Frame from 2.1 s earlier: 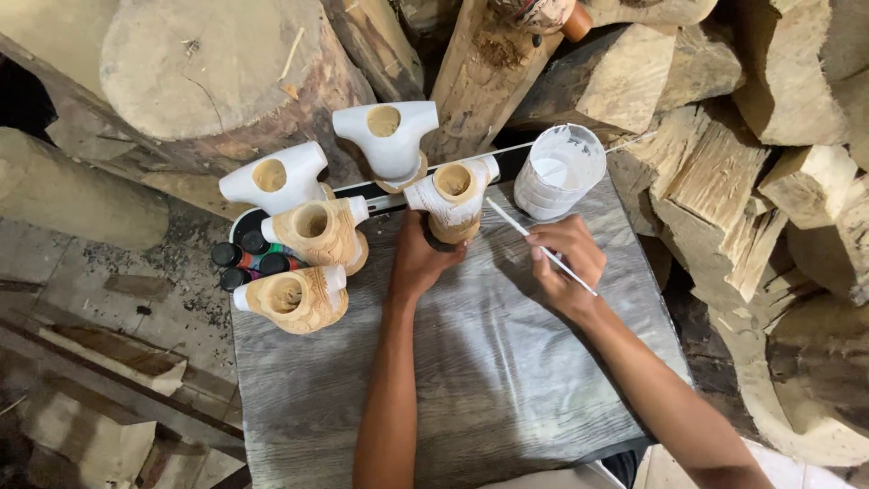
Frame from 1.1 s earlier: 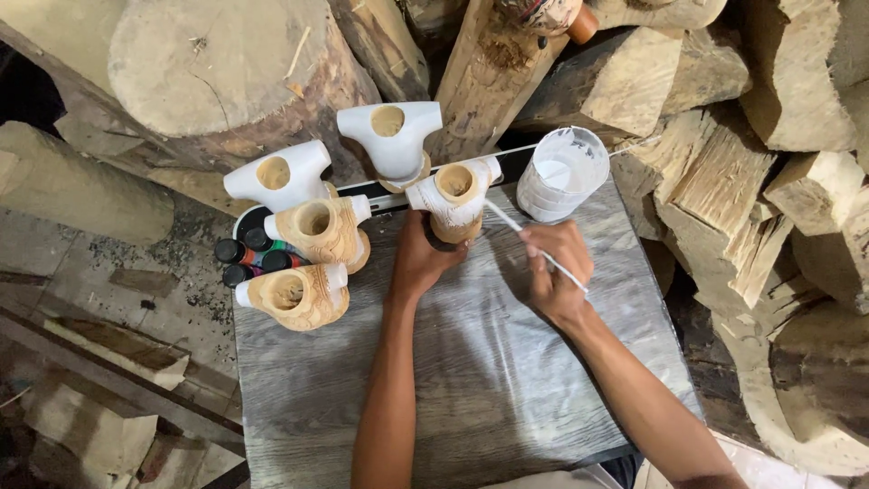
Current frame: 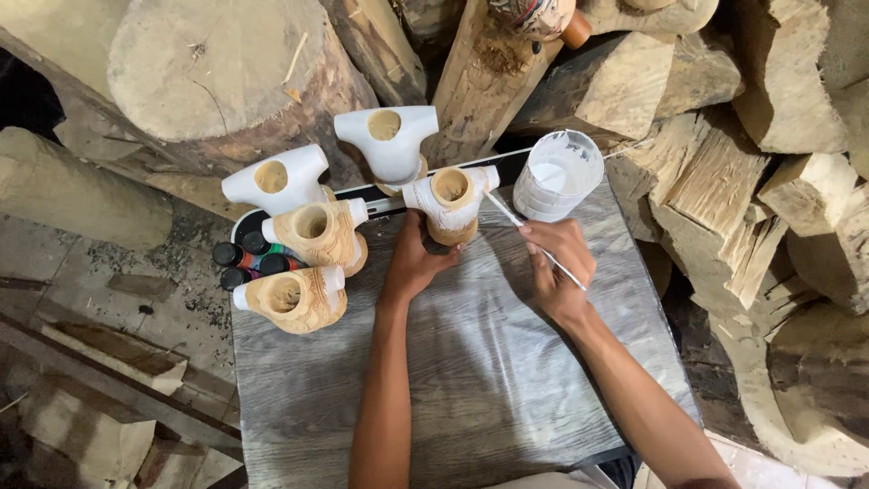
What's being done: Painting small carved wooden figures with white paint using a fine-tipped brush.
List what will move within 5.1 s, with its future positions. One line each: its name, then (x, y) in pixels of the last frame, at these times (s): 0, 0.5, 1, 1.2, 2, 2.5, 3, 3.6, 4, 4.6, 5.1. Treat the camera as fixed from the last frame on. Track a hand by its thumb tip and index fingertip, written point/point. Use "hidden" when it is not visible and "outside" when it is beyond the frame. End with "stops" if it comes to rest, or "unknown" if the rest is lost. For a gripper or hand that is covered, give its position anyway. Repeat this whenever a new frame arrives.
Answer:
thin white paintbrush: (536, 242) (536, 243) (538, 236) (540, 237) (530, 258) (528, 260) (530, 260) (509, 260) (536, 240) (531, 253) (536, 249)
right hand: (528, 243)/(520, 234) (527, 243)/(519, 235) (532, 235)/(520, 226) (532, 236)/(522, 226) (514, 252)/(504, 243) (509, 254)/(499, 249) (515, 254)/(504, 250) (499, 260)/(488, 256) (529, 241)/(518, 233) (524, 253)/(513, 244) (529, 248)/(521, 245)

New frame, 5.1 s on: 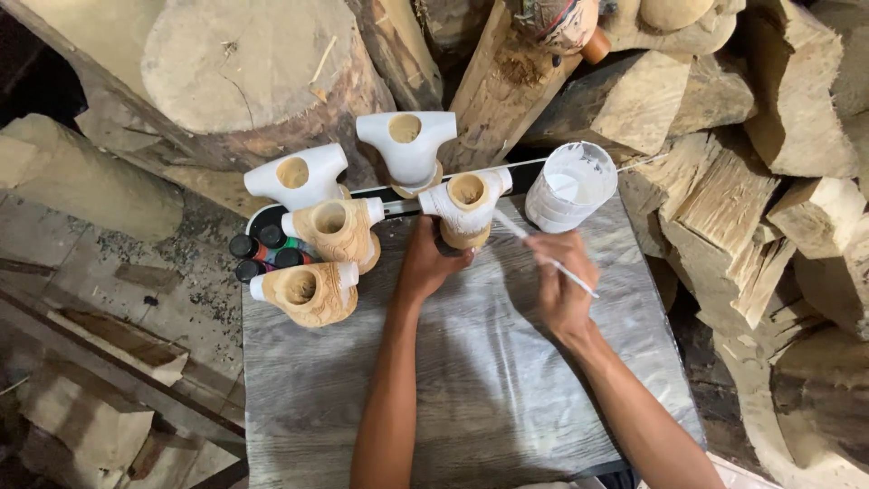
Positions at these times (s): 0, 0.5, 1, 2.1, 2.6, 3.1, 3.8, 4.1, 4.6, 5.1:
right hand: (539, 253)/(531, 250) (528, 266)/(518, 258) (532, 264)/(521, 260) (558, 243)/(547, 237) (548, 251)/(541, 244) (534, 257)/(525, 250) (541, 254)/(533, 244) (537, 253)/(527, 246) (539, 252)/(532, 247) (541, 248)/(533, 242)

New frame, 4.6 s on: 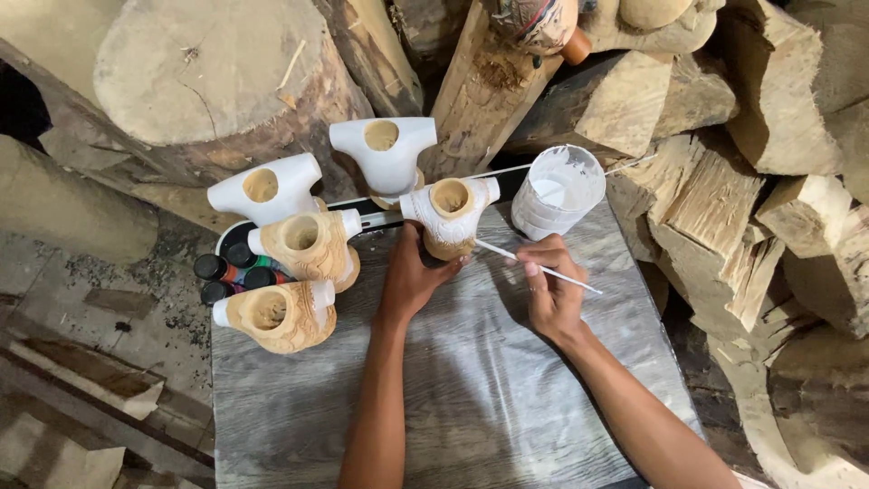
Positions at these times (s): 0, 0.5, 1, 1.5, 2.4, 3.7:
thin white paintbrush: (538, 266) (539, 262) (521, 280) (529, 265) (553, 244) (525, 265)
right hand: (528, 261)/(520, 257) (530, 257)/(522, 251) (506, 278)/(500, 272) (519, 262)/(511, 252) (546, 234)/(538, 234) (502, 254)/(498, 251)

